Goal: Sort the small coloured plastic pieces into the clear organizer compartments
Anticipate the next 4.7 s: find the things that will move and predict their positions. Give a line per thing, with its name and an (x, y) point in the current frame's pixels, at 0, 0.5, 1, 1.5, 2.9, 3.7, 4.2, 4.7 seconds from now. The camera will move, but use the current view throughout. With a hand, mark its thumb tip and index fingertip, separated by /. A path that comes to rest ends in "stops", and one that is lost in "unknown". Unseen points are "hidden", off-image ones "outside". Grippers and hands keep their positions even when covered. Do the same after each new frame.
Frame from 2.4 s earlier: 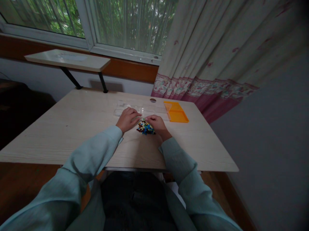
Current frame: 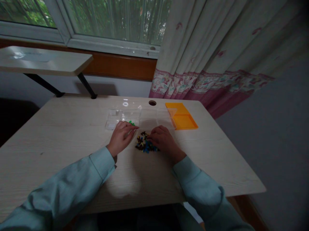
left hand: (135, 130)/(139, 128) (135, 131)/(139, 129) (141, 141)/(143, 136) (136, 135)/(137, 134) (129, 126)/(127, 125) (143, 144)/(143, 138) (137, 136)/(137, 135) (128, 124)/(127, 124)
right hand: (148, 140)/(148, 139) (148, 141)/(146, 139) (144, 138)/(147, 138) (149, 138)/(147, 138) (150, 141)/(149, 140) (143, 140)/(143, 143) (148, 136)/(146, 139) (148, 139)/(143, 136)

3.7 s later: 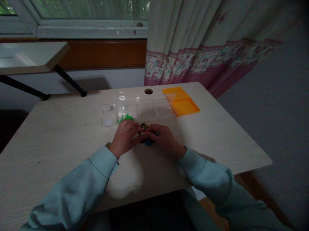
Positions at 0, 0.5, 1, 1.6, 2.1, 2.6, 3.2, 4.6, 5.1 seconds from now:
left hand: (143, 136)/(143, 130) (137, 129)/(137, 127) (125, 118)/(124, 118) (125, 118)/(125, 118) (126, 118)/(125, 118) (126, 118)/(125, 119) (126, 118)/(125, 116) (127, 119)/(126, 119) (125, 117)/(125, 116)
right hand: (144, 133)/(144, 136) (148, 128)/(146, 130) (149, 130)/(143, 128) (147, 130)/(145, 129) (147, 129)/(145, 127) (148, 129)/(146, 128) (147, 129)/(146, 129) (153, 131)/(152, 132) (155, 133)/(153, 134)

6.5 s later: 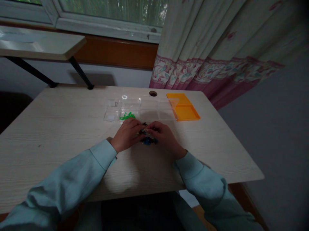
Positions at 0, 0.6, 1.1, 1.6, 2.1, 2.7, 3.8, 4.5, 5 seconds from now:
left hand: (145, 135)/(145, 129) (129, 117)/(131, 112) (128, 118)/(131, 113) (129, 118)/(131, 113) (129, 118)/(131, 112) (129, 118)/(130, 112) (143, 133)/(145, 129) (129, 118)/(129, 116) (128, 118)/(129, 113)
right hand: (146, 129)/(147, 131) (158, 139)/(155, 138) (156, 136)/(152, 133) (154, 132)/(150, 132) (155, 131)/(152, 130) (152, 133)/(150, 132) (146, 131)/(143, 133) (156, 133)/(154, 131) (157, 131)/(155, 131)

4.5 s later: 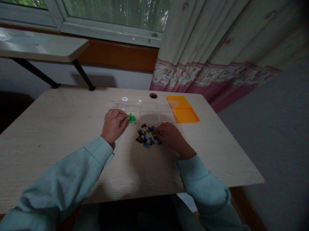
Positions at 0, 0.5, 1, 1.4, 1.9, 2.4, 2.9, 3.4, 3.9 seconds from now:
left hand: (129, 119)/(129, 118) (128, 119)/(129, 115) (128, 120)/(130, 115) (133, 124)/(137, 120) (135, 127)/(139, 122) (137, 130)/(142, 125) (140, 133)/(141, 132) (129, 117)/(127, 117) (129, 118)/(128, 117)
right hand: (156, 135)/(154, 133) (157, 133)/(154, 133) (155, 134)/(153, 133) (155, 135)/(152, 134) (155, 135)/(152, 133) (152, 133)/(150, 133) (147, 134)/(144, 133) (148, 139)/(145, 138) (151, 136)/(149, 135)

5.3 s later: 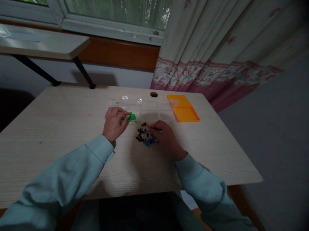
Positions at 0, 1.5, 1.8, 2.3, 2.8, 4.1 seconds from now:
left hand: (129, 117)/(130, 114) (128, 116)/(127, 115) (128, 116)/(127, 114) (128, 116)/(128, 114) (132, 121)/(136, 117) (139, 127)/(138, 127)
right hand: (149, 128)/(148, 129) (154, 135)/(152, 134) (155, 134)/(153, 133) (153, 135)/(152, 135) (151, 130)/(149, 130) (147, 133)/(144, 133)

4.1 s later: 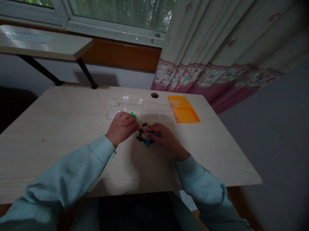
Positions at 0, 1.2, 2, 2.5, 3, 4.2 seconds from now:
left hand: (139, 127)/(138, 127) (128, 113)/(126, 113) (128, 114)/(127, 113) stops
right hand: (147, 133)/(144, 133) (152, 139)/(152, 138) (153, 136)/(151, 136) (154, 134)/(153, 134) (153, 135)/(152, 135) (152, 138)/(151, 139)

